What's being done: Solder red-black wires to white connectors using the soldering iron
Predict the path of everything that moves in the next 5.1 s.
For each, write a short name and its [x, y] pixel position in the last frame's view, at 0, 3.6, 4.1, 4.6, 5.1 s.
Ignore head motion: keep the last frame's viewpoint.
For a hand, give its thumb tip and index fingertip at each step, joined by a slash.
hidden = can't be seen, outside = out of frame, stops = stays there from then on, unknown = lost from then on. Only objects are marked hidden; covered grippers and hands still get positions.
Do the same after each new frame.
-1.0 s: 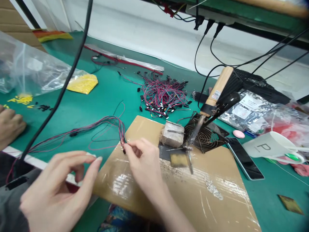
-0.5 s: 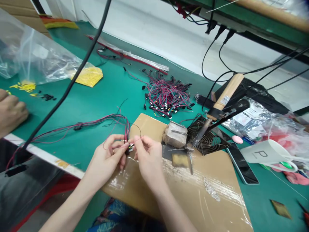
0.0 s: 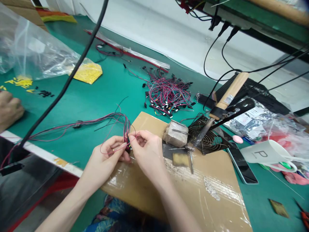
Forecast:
red-black wire with white connector: [127, 146] [198, 192] [183, 179] [192, 183] [190, 179]
thin silver solder wire: hidden [228, 209] [232, 204] [238, 199] [232, 208]
right hand: [131, 137]/[126, 139] [205, 184]/[196, 190] [231, 176]/[216, 171] [213, 182]/[210, 186] [206, 183]/[205, 192]

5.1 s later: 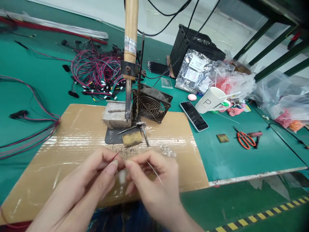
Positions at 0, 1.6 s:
red-black wire with white connector: [111, 166] [94, 173]
left hand: [117, 166]/[113, 166] [112, 169]/[106, 170]
right hand: [124, 163]/[127, 172] [135, 162]/[125, 158]

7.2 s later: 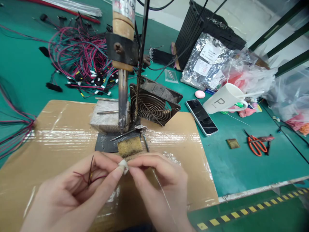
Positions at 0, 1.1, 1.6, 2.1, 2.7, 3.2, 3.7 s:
red-black wire with white connector: [94, 178] [91, 154] [94, 144] [93, 143] stops
thin silver solder wire: [160, 185] [141, 159] [137, 149] [136, 145] stops
left hand: [121, 169]/[115, 172] [118, 144]/[112, 148] unknown
right hand: [130, 168]/[125, 169] [146, 156]/[145, 166] [136, 150]/[140, 156] [134, 144]/[139, 152] [133, 146]/[137, 153] stops

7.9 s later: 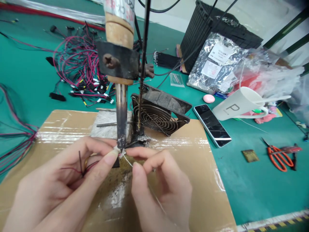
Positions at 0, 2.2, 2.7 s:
red-black wire with white connector: [87, 169] outside outside
left hand: [116, 155]/[110, 156] outside/[113, 231] outside/[101, 204]
right hand: [134, 169]/[137, 181] outside outside

